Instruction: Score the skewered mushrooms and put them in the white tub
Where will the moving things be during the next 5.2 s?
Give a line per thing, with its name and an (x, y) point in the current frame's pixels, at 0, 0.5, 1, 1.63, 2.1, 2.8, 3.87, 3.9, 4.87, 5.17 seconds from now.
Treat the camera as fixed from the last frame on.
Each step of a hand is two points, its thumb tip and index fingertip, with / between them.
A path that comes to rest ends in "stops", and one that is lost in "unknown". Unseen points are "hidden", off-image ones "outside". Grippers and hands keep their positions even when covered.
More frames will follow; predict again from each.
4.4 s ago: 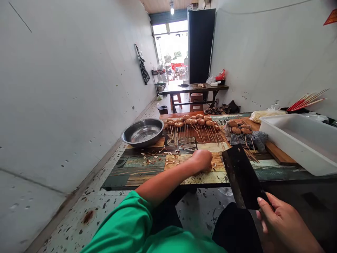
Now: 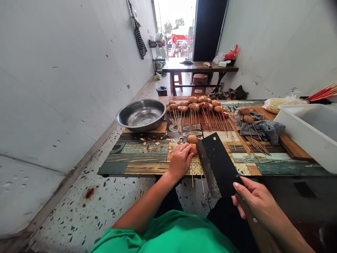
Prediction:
black cleaver with wooden handle: (221, 167) (217, 166) (218, 166) (217, 162) (207, 165) (207, 170) (224, 165) (224, 166) (222, 165) (223, 168)
left hand: (191, 153)/(193, 147) (192, 153)/(194, 147) (193, 152)/(195, 148) (193, 154)/(196, 150) (193, 154)/(196, 154) (191, 156)/(196, 155) (196, 155)/(196, 148) stops
right hand: (231, 181)/(237, 195) (229, 179)/(237, 196) (228, 178)/(235, 193) (231, 184)/(229, 188) (232, 192)/(222, 185) (233, 201)/(222, 186) (240, 177)/(246, 191) (241, 177)/(246, 190) (239, 172)/(244, 180) (238, 176)/(246, 181)

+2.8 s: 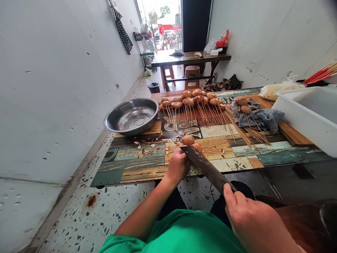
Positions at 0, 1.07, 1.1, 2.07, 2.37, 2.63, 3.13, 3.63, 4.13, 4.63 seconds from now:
black cleaver with wooden handle: (208, 170) (225, 163) (225, 163) (224, 162) (224, 165) (231, 163) (238, 169) (247, 174) (244, 169) (216, 150)
left hand: (190, 155)/(195, 153) (195, 154)/(194, 147) (195, 154)/(194, 147) (194, 154)/(194, 147) (194, 154)/(194, 147) (193, 152)/(193, 147) (193, 147)/(198, 145) (171, 140)/(170, 140) (197, 152)/(191, 136) (198, 152)/(191, 138)
right hand: (238, 202)/(225, 186) (244, 175)/(250, 187) (244, 174)/(250, 187) (242, 169)/(248, 176) (241, 173)/(249, 177) (248, 172)/(256, 178) unknown

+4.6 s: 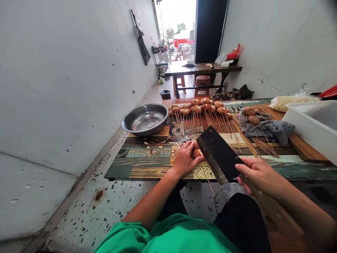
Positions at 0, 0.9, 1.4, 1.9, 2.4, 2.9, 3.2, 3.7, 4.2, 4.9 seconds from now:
black cleaver with wooden handle: (219, 155) (219, 155) (216, 150) (214, 159) (207, 163) (206, 162) (206, 162) (199, 155) (227, 152) (228, 161)
skewered brown mushroom: (197, 154) (198, 154) (198, 154) (202, 156) (208, 157) (209, 157) (209, 156) (208, 157) (205, 159) (205, 159)
left hand: (202, 157)/(196, 143) (201, 157)/(196, 143) (200, 157)/(197, 143) (203, 162)/(200, 147) (202, 162)/(208, 156) (202, 162)/(207, 155) (201, 162)/(205, 155) (201, 162)/(201, 151) (200, 152)/(199, 148) (197, 151)/(199, 148)
right hand: (230, 168)/(238, 173) (231, 166)/(241, 172) (227, 156)/(235, 161) (230, 176)/(228, 181) (237, 192)/(226, 182) (237, 193)/(226, 180) (235, 192)/(225, 181) (226, 180)/(218, 181) (238, 168)/(248, 175) (242, 170)/(249, 173)

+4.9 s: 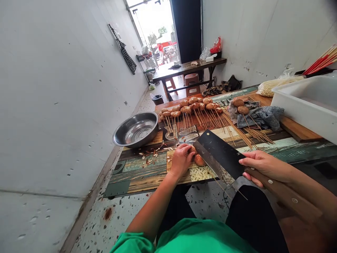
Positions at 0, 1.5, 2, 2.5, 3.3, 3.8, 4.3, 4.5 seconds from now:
black cleaver with wooden handle: (221, 158) (255, 167) (251, 170) (247, 173) (230, 172) (228, 169) (217, 167) (213, 176)
left hand: (192, 152)/(193, 148) (161, 147)/(166, 142) (195, 165)/(210, 155) (206, 167)/(201, 151) (204, 165)/(200, 155) (204, 165)/(202, 156) (204, 166)/(201, 156) (201, 165)/(201, 161)
right hand: (235, 165)/(244, 166) (283, 181)/(286, 197) unknown

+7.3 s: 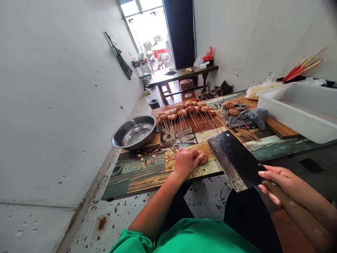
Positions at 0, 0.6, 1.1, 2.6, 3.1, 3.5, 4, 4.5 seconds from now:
black cleaver with wooden handle: (235, 161) (245, 169) hidden hidden (210, 169) (200, 180) (200, 184) (189, 161)
left hand: (201, 157)/(199, 157) (198, 154)/(197, 157) (183, 144)/(183, 146) (189, 165)/(188, 160) (192, 167)/(188, 162) (187, 167)/(188, 167) (185, 169)/(188, 166) (191, 169)/(189, 165)
right hand: (260, 166)/(267, 181) (267, 181)/(270, 199) unknown

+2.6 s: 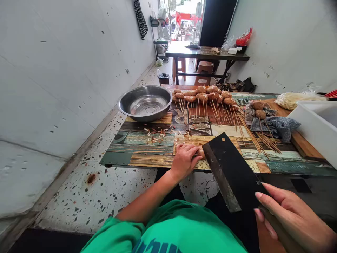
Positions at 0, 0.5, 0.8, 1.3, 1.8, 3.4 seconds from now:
black cleaver with wooden handle: hidden (231, 169) (215, 176) (215, 180) (212, 155) (248, 165)
left hand: (201, 156)/(201, 150) (204, 158)/(201, 152) (198, 158)/(198, 157) (195, 158)/(198, 156) (201, 160)/(200, 155) (203, 154)/(201, 150)

